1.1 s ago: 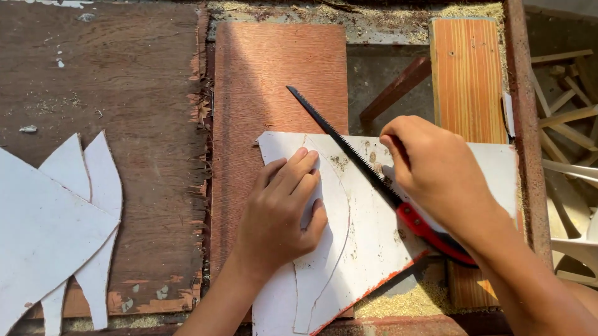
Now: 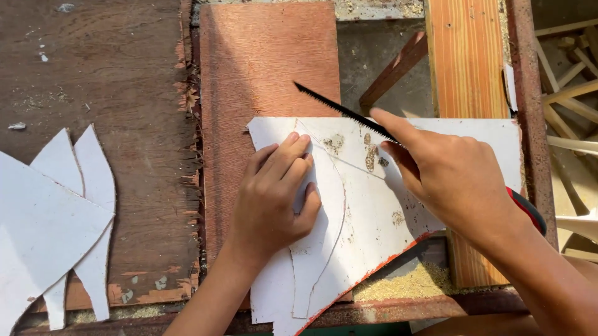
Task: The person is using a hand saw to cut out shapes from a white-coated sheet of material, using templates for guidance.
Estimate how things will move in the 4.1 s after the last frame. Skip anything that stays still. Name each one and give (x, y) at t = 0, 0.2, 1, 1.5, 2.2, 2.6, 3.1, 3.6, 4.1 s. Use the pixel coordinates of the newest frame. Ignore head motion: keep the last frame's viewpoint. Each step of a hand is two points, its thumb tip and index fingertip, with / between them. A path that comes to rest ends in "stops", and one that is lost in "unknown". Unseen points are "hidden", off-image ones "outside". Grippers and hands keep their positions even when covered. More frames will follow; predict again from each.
hand saw with red and black handle: (402, 145) (393, 159) (432, 158) (405, 170) (379, 183) (407, 211) (399, 211) (369, 192) (379, 183)
left hand: (306, 185)/(310, 168) (307, 184)/(311, 164) (306, 185)/(313, 164) (306, 184)/(312, 163) (318, 184)/(318, 151) stops
right hand: (384, 149)/(382, 118) (365, 166)/(361, 120) (450, 180)/(413, 132) (410, 192)/(386, 144) (400, 222)/(374, 169) (436, 253)/(402, 200) (418, 241)/(388, 194) (382, 222)/(361, 175) (398, 214)/(368, 169)

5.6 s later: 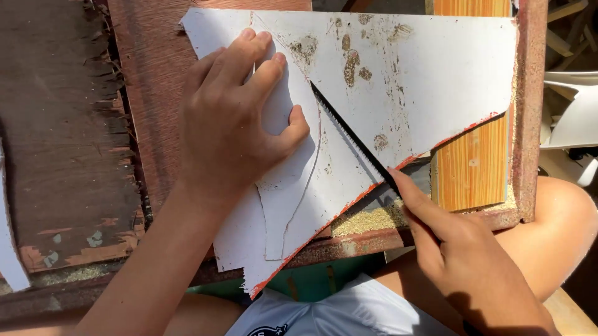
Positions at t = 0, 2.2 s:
hand saw with red and black handle: (393, 186) (325, 266)
right hand: (414, 221)/(385, 173) (321, 287)/(327, 228)

